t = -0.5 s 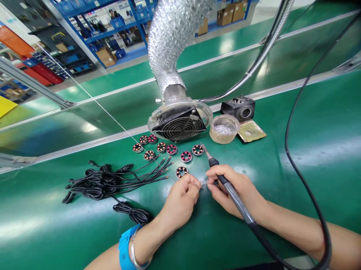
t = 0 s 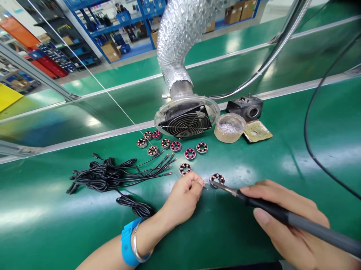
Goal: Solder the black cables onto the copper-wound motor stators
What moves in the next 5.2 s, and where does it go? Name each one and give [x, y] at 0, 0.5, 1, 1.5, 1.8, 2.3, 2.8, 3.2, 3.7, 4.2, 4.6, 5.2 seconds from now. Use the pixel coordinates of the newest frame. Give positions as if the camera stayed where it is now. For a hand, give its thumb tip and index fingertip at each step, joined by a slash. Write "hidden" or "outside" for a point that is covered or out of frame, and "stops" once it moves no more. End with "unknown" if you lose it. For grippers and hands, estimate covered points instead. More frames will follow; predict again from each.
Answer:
soldering iron: [280, 214] [276, 211] [279, 218] [259, 202] [234, 203] [235, 210] [237, 205] [233, 190] [262, 208] [287, 209] [283, 213] [287, 219]
left hand: [202, 181]/[200, 190] [204, 182]/[200, 191] [204, 182]/[201, 191] [205, 180]/[201, 191] [204, 180]/[202, 197] [205, 180]/[202, 195] [205, 182]/[202, 192] [203, 178]/[202, 188] [203, 179]/[202, 191] stops
right hand: [255, 204]/[240, 192] [251, 205]/[239, 196] [255, 210]/[240, 199] [234, 189]/[223, 180] [215, 188]/[204, 187] [218, 194]/[207, 191] [222, 194]/[213, 193] [215, 184]/[210, 174] [238, 195]/[231, 181] [257, 201]/[246, 192] [255, 206]/[242, 197] [260, 209]/[244, 198]

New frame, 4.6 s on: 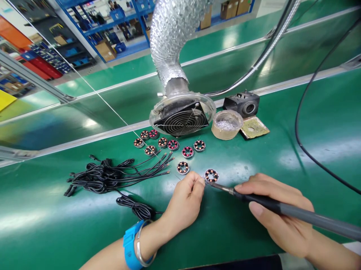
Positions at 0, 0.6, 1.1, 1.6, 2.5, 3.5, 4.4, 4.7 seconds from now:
soldering iron: [279, 208] [283, 214] [280, 215] [285, 215] [273, 150] [227, 198] [220, 194] [222, 194]
copper-wound motor stator: [211, 175] [211, 175] [211, 175] [211, 175] [211, 175] hidden [209, 196] [210, 199]
bundled black cable: [136, 206] [137, 206] [137, 206] [137, 206] [133, 210] [129, 205] [124, 211] [125, 211]
thin silver solder wire: [118, 116] [119, 116] [119, 116] [119, 116] [114, 111] [125, 108] [135, 104] [135, 105]
left hand: [202, 178]/[201, 190] [204, 178]/[201, 190] [204, 178]/[201, 190] [202, 177]/[200, 190] [204, 177]/[201, 189] [207, 191]/[206, 202] [199, 193]/[198, 204] [198, 191]/[196, 202]
right hand: [252, 202]/[239, 193] [257, 205]/[240, 195] [253, 208]/[238, 197] [258, 207]/[243, 197] [252, 145]/[248, 133] [216, 197]/[205, 194] [210, 196]/[198, 190] [213, 196]/[199, 187]

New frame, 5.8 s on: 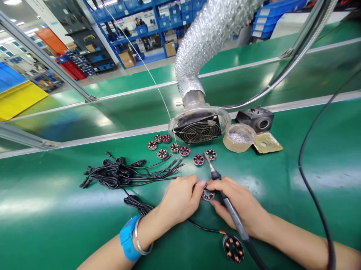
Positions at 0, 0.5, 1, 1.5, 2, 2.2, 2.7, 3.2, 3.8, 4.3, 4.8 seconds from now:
soldering iron: [228, 205] [229, 211] [232, 209] [234, 207] [232, 210] [234, 201] [232, 198] [253, 197] [256, 210] [246, 201] [241, 203]
copper-wound motor stator: [208, 194] [212, 198] [217, 196] [217, 195] [217, 202] [220, 195] [220, 193] [221, 193] hidden hidden hidden
bundled black cable: hidden hidden hidden hidden hidden hidden hidden [127, 201] [132, 195] [135, 193] [135, 193]
thin silver solder wire: [166, 106] [145, 119] [158, 111] [142, 116] [154, 113] [162, 109] [121, 110] [173, 118] [147, 100] [149, 107] [153, 108]
left hand: [203, 184]/[200, 194] [207, 192]/[197, 199] [213, 201]/[201, 206] [216, 204]/[205, 209] [215, 196]/[207, 202] [189, 186]/[186, 192] [101, 150]/[104, 155] [192, 196]/[192, 200] [225, 192]/[216, 209] [216, 183]/[210, 190] [214, 192]/[210, 199]
right hand: [219, 200]/[209, 191] [217, 202]/[210, 196] [220, 199]/[214, 193] [221, 200]/[215, 193] [220, 206]/[212, 197] [220, 202]/[214, 190] [220, 201]/[214, 186] [226, 193]/[228, 181] [229, 198]/[232, 195] [224, 195]/[224, 188] [223, 191]/[219, 190]

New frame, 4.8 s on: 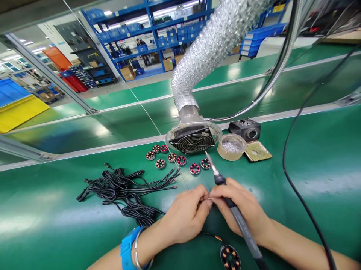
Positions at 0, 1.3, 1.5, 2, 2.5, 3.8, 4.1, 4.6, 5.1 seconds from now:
soldering iron: [234, 210] [272, 207] [268, 208] [266, 215] [268, 216] [269, 213] [233, 203] [231, 208] [229, 203]
bundled black cable: [133, 203] [137, 212] stops
thin silver solder wire: [152, 122] [142, 129] stops
left hand: [209, 201]/[206, 207] [201, 196]/[201, 204] [202, 195]/[201, 204] [203, 195]/[202, 204] [202, 195]/[202, 204] [203, 193]/[202, 203] [205, 193]/[203, 204] stops
right hand: [217, 199]/[213, 198] [246, 202]/[239, 195] [245, 203]/[237, 197] [245, 210]/[234, 203] [245, 211]/[235, 204] [244, 204]/[234, 195] [218, 194]/[207, 189] [215, 198]/[205, 192] [217, 200]/[209, 189]

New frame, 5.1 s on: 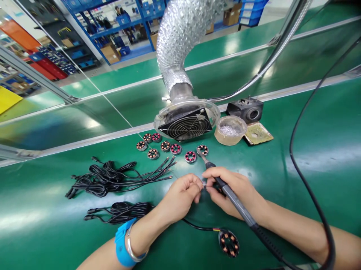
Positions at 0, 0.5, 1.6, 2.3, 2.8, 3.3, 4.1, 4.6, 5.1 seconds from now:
soldering iron: [228, 191] [253, 200] [231, 182] [275, 206] [278, 204] [277, 205] [281, 212] [234, 196] [231, 199]
thin silver solder wire: [122, 117] [122, 118] [160, 155] [122, 115] [122, 116] [122, 116] [123, 116] [122, 114] [124, 113]
right hand: [215, 188]/[206, 178] [228, 189]/[220, 177] [216, 180]/[205, 166] [249, 196]/[237, 183] [251, 197]/[242, 189] [251, 200]/[241, 192] [254, 205]/[241, 196] [217, 185]/[204, 182] [216, 192]/[203, 186]

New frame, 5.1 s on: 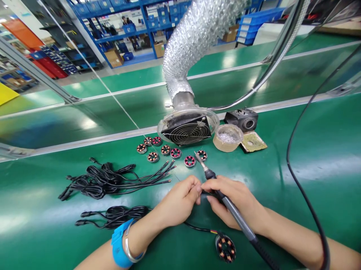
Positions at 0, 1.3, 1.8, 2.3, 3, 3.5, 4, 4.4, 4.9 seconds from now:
soldering iron: [228, 203] [264, 212] [276, 208] [274, 214] [276, 217] [278, 218] [281, 218] [284, 212] [259, 195]
bundled black cable: [124, 212] [127, 212] [130, 211] [131, 210] [131, 210] [132, 210] [133, 210] [131, 210] [130, 211]
right hand: [214, 196]/[201, 190] [238, 200]/[229, 184] [248, 202]/[242, 194] [249, 207]/[240, 198] [251, 210]/[239, 200] [251, 210]/[240, 200] [254, 211]/[243, 199] [257, 201]/[248, 190] [234, 177]/[228, 173]

